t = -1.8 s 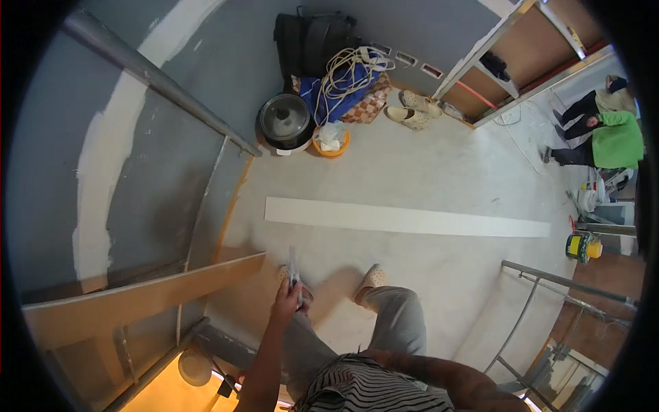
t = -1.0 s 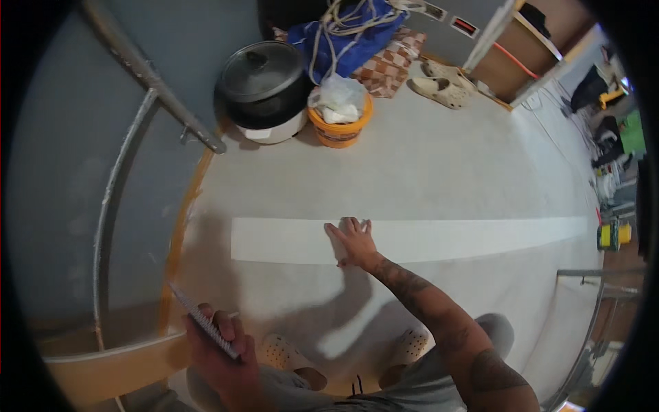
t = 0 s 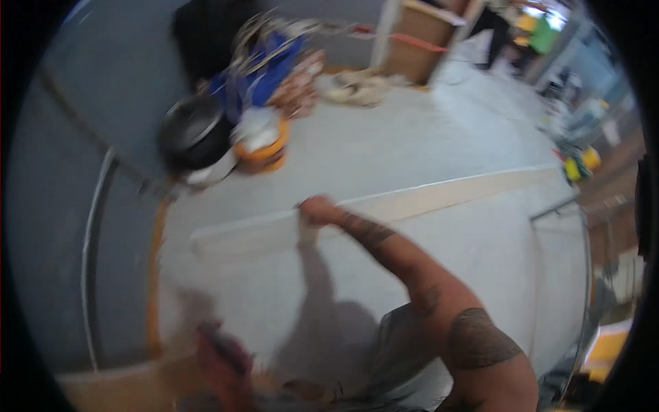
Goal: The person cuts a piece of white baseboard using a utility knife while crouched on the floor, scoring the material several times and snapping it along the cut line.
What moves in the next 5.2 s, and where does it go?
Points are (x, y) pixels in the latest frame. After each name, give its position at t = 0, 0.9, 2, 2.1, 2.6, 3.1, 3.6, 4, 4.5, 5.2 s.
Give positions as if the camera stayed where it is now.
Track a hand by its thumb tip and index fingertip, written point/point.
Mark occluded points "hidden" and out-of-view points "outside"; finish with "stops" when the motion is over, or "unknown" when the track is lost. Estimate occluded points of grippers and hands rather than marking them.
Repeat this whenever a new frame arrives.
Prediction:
long white baseboard strip: (396, 206) (374, 210) (363, 210) stops
silver utility knife: (224, 348) (270, 225) (277, 229) (277, 229) (277, 229) (281, 226) (276, 230) (275, 231) (280, 233) (245, 204)
left hand: (195, 332)/(216, 323) (274, 228)/(272, 233) (281, 234)/(278, 237) (281, 234)/(278, 237) (282, 233)/(276, 241) (284, 232)/(279, 240) (282, 233)/(276, 240) (282, 234)/(276, 240) (284, 235)/(277, 238) (250, 210)/(244, 218)

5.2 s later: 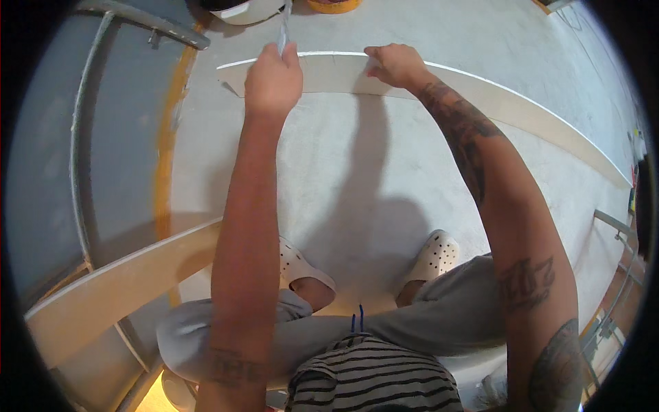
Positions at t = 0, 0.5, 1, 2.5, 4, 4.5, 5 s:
long white baseboard strip: (458, 91) (453, 88) (451, 86) (427, 85) (434, 86) (435, 88) (444, 90)
silver utility knife: (283, 36) (301, 74) (297, 72) (307, 79) (311, 79) stops
left hand: (290, 43)/(281, 57) (304, 79)/(298, 89) (308, 77)/(299, 85) (313, 82)/(302, 88) (316, 88)/(304, 89) stops
right hand: (373, 68)/(366, 50) (376, 71)/(373, 56) (375, 70)/(372, 55) (315, 58)/(319, 52) (325, 67)/(329, 59) (326, 70)/(331, 62) (337, 68)/(335, 57)

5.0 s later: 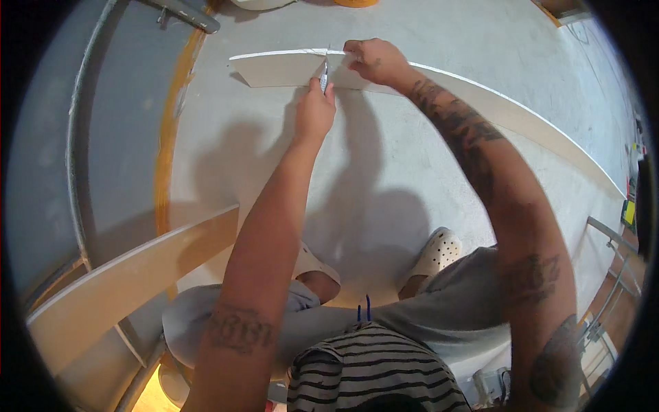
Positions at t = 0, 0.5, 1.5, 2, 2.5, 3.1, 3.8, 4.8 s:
long white baseboard strip: (458, 95) (456, 91) (441, 117) (455, 152) (452, 153) (449, 160) stops
silver utility knife: (324, 76) (317, 79) (231, 7) (256, 104) (281, 78) (298, 148) (325, 145) (333, 143)
left hand: (330, 84)/(318, 86) (326, 83)/(315, 86) (253, 8)/(233, 14) (249, 113)/(245, 110) (281, 94)/(277, 101) (299, 156)/(298, 147) (326, 147)/(321, 142) (330, 150)/(325, 143)
right hand: (352, 64)/(351, 52) (376, 70)/(371, 54) (373, 93)/(371, 74) (379, 147)/(367, 112) (378, 165)/(416, 129) (365, 164)/(410, 127) unknown

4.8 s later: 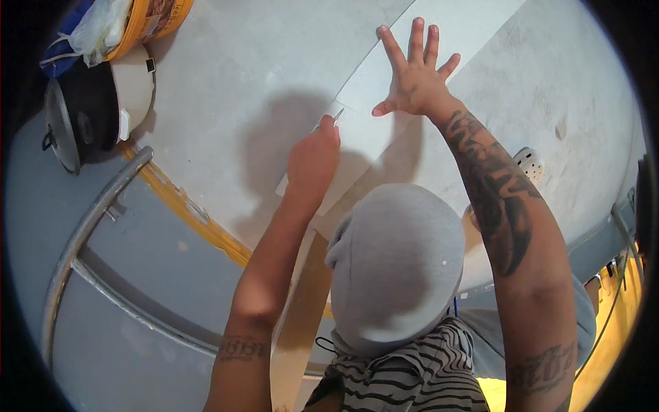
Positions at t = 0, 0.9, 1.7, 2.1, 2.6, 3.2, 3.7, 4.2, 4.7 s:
long white baseboard strip: (458, 21) (458, 21) (458, 21) outside outside outside outside outside outside
silver utility knife: (336, 117) (324, 129) (287, 126) (295, 110) (302, 120) (315, 120) (323, 89) (283, 115) (296, 165)
left hand: (339, 127)/(329, 125) (329, 139)/(321, 137) (293, 130)/(284, 130) (312, 126)/(297, 117) (329, 132)/(306, 130) (344, 143)/(322, 128) (333, 116)/(323, 105) (293, 103)/(292, 104) (324, 108)/(333, 114)

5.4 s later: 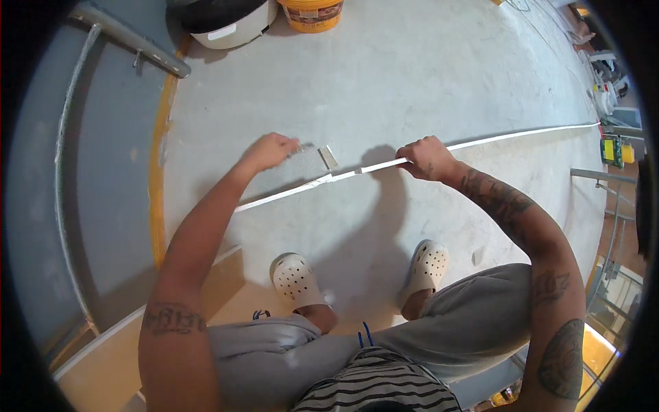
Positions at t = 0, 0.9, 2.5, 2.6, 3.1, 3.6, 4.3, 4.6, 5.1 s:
long white baseboard strip: (458, 149) (437, 122) (441, 119) (437, 118) (438, 118) (425, 124) (420, 130) (430, 106) (426, 114)
silver utility knife: (297, 150) (332, 157) (319, 156) (317, 153) (341, 154) (326, 229) stops
small white board offcut: (327, 157) (327, 157) (327, 157) (327, 157) (327, 157) (327, 157) (327, 157) (327, 157) (288, 175)
left hand: (300, 142)/(294, 152) (341, 168)/(324, 165) (328, 162)/(314, 170) (329, 158)/(316, 167) (343, 165)/(334, 166) (313, 161)/(291, 145) (306, 114)/(296, 114) (339, 171)/(325, 170) (292, 184)/(279, 180)
right hand: (401, 164)/(405, 159) (387, 129)/(392, 124) (383, 126)/(389, 121) (383, 126)/(389, 121) (386, 125)/(392, 117) (388, 127)/(392, 110) (381, 125)/(380, 106) (378, 106)/(377, 84) (367, 112)/(364, 90)

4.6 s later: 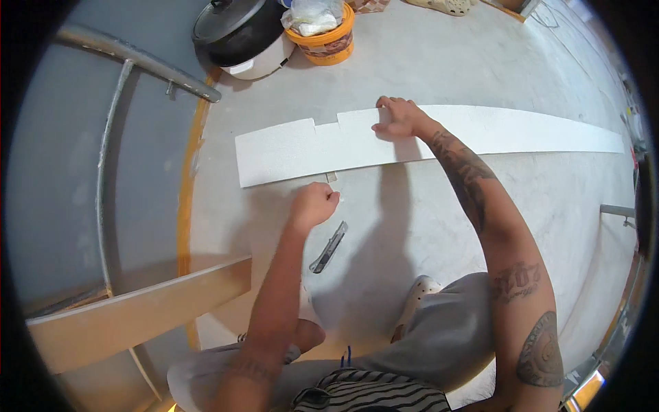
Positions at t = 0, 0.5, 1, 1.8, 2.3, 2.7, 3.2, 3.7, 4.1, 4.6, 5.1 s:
long white baseboard strip: (443, 127) (440, 137) (521, 121) (521, 121) (521, 121) (521, 121) (521, 121) (441, 141) (443, 140) (448, 129) (458, 106)
silver utility knife: (328, 248) (328, 248) (328, 248) (419, 116) (464, 38) (421, 51) (381, 143) (410, 148) (405, 156) (401, 152) (440, 133)
small white board offcut: (332, 177) (288, 191) (307, 93) stops
left hand: (338, 193)/(327, 191) (294, 203)/(283, 199) (328, 214)/(310, 210) (411, 108)/(417, 119) (466, 28)/(480, 27) (408, 39)/(416, 50) (394, 147)/(382, 140) (418, 160)/(410, 160) (413, 157)/(406, 156) (409, 151)/(403, 149) (442, 143)/(432, 130)
right hand: (378, 129)/(379, 106) (371, 136)/(369, 114) (386, 108)/(386, 94) (488, 129)/(493, 130) (496, 46)/(484, 61) (426, 58)/(435, 69) (435, 125)/(418, 102) (465, 162)/(442, 119) (445, 133)/(442, 102) (448, 117)/(451, 106) (446, 97)/(447, 89)

